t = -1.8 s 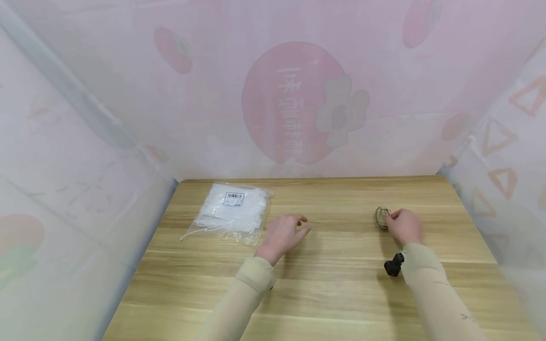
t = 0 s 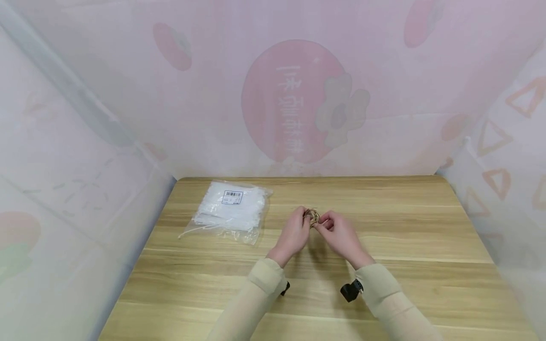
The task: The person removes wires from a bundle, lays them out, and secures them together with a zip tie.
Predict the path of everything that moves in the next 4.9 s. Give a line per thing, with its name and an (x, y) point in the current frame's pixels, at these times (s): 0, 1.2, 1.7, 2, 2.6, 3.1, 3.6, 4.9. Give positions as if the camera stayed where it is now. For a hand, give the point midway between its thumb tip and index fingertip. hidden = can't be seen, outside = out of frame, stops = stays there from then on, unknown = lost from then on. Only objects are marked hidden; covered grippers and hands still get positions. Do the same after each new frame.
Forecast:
coiled bundle of colored wires: (312, 218) (308, 235) (309, 240) (305, 243) (308, 243) (297, 240) (287, 242) (270, 247)
left hand: (303, 215) (306, 232) (304, 235) (300, 237) (299, 237) (292, 239) (283, 239) (264, 247)
right hand: (309, 223) (303, 226) (305, 232) (310, 232) (305, 234) (307, 231) (321, 223) (334, 223)

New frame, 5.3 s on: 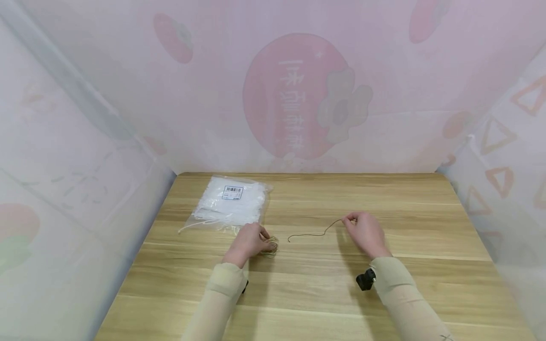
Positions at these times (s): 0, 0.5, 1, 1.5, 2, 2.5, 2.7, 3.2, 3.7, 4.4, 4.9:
dark brown wire: (317, 235) (318, 237) (324, 230) (326, 220) (317, 216) (311, 212) (313, 213) (313, 215) (313, 207) stops
left hand: (265, 244) (268, 235) (301, 234) (303, 229) (289, 217) (280, 214) (279, 216) (278, 213) (275, 211) (274, 207) (269, 208)
right hand: (335, 219) (334, 220) (332, 216) (338, 210) (332, 218) (329, 218) (332, 218) (337, 221) (337, 215) (343, 215) (345, 215)

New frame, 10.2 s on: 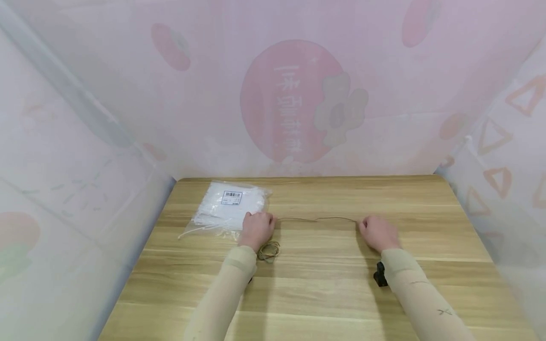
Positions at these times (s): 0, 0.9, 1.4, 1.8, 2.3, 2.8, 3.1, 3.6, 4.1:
coiled bundle of colored wires: (269, 251) (269, 251) (269, 251) (269, 251) (269, 251) (270, 251) (272, 250) (273, 251) (275, 241)

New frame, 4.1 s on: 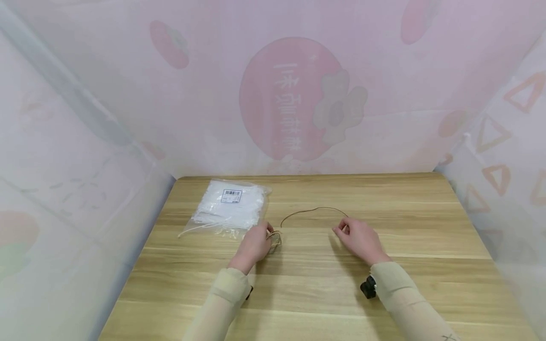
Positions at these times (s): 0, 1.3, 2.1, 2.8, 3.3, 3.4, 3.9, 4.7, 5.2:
coiled bundle of colored wires: (274, 239) (295, 228) (292, 228) (283, 224) (279, 223) (280, 223) (276, 227) (264, 227) (247, 232)
thin green wire: hidden hidden (300, 225) (295, 232) (294, 232) (295, 231) (299, 224) (301, 228) (316, 218)
left hand: (265, 235) (289, 226) (287, 228) (275, 223) (270, 222) (271, 223) (267, 225) (255, 225) (238, 230)
right hand: (328, 230) (296, 227) (297, 228) (296, 235) (298, 234) (300, 232) (311, 220) (325, 209) (342, 203)

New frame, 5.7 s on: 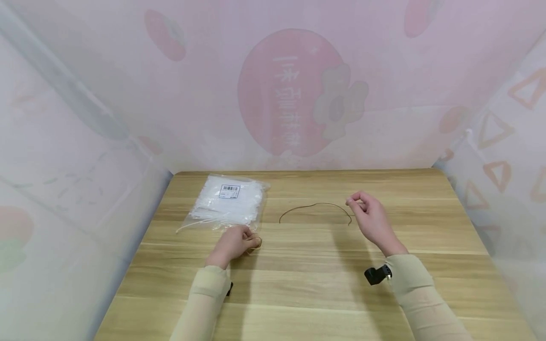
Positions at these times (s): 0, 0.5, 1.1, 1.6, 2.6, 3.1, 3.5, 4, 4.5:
left hand: (250, 241) (251, 240) (287, 215) (309, 216) (308, 218) (301, 222) (299, 219) (298, 224) (294, 221)
right hand: (339, 201) (336, 203) (330, 205) (325, 207) (306, 216) (319, 224) (320, 219) (325, 222) (331, 220)

